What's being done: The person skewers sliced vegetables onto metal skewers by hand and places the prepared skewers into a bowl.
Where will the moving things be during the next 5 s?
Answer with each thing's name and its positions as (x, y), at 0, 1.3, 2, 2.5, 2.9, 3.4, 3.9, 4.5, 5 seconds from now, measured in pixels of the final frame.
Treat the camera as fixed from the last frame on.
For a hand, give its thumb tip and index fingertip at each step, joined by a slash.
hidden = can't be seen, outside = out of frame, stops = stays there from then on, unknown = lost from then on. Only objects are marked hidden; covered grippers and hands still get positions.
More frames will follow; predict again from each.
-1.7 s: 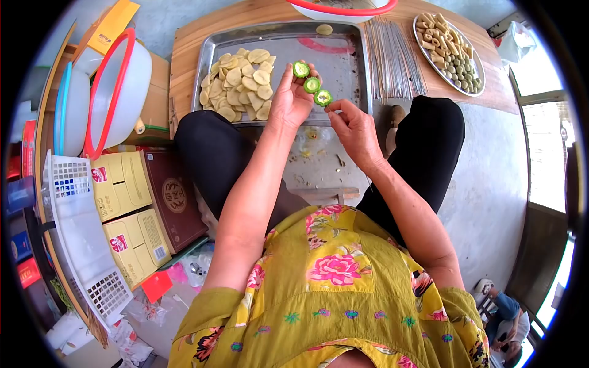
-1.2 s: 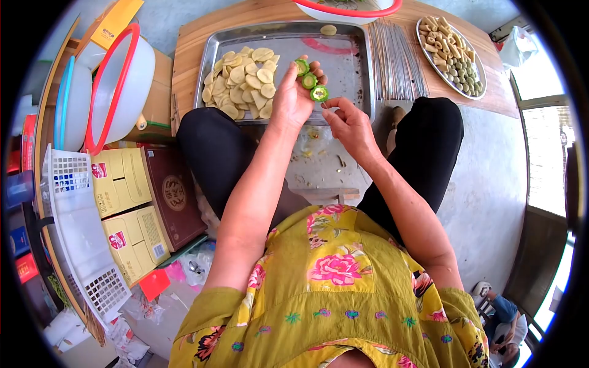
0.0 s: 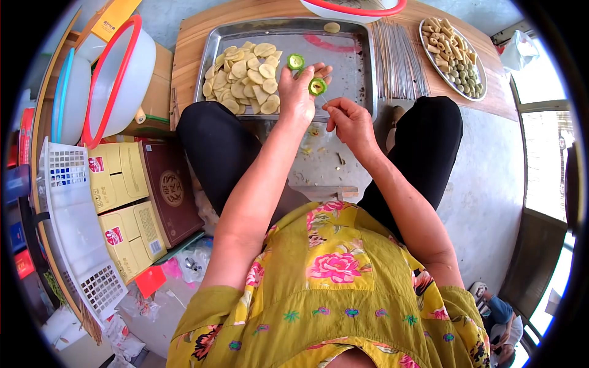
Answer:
metal skewer with green vegetable slices: (315, 84) (338, 80) (349, 86) (325, 94) (323, 93) (322, 93) (322, 94) (323, 92) (326, 90)
round green vegetable slice: hidden (310, 83) (312, 73) (297, 62) (298, 60) (297, 61) (296, 61) (303, 62) (308, 63)
left hand: (312, 67)/(305, 63) (299, 65)/(299, 62) (312, 74)/(310, 70) (285, 59)/(293, 58) (286, 59)/(293, 56) (286, 59)/(293, 57) (286, 60)/(293, 57) (293, 62)/(301, 59) (296, 62)/(310, 59)
right hand: (330, 109)/(325, 111) (347, 102)/(340, 104) (359, 106)/(352, 110) (341, 118)/(337, 122) stops

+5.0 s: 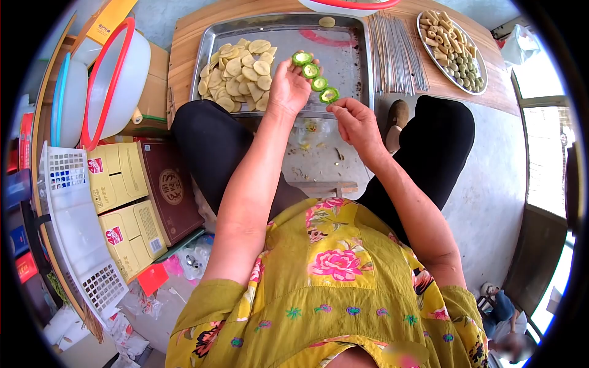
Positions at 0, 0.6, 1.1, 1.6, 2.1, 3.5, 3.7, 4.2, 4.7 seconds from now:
metal skewer with green vegetable slices: (319, 85) (312, 87) (310, 86) (309, 74) (297, 75) (279, 61) (272, 63) (262, 58) outside
round green vegetable slice: (301, 58) (297, 62) (295, 59) (292, 44) (273, 43) (249, 32) (238, 33) (226, 30) outside
left hand: (289, 57)/(303, 54) (287, 58)/(307, 54) (286, 54)/(305, 51) (280, 38)/(301, 36) (277, 40)/(289, 39) (255, 32)/(275, 31) (249, 37)/(266, 35) (237, 33)/(253, 29) (228, 36)/(252, 31)
right hand: (334, 109)/(330, 115) (326, 112)/(324, 117) (324, 112)/(324, 117) (325, 103)/(325, 106) (316, 108)/(309, 111) (300, 100)/(295, 101) (299, 101)/(293, 101) (298, 101)/(296, 100) (343, 28)/(336, 33)

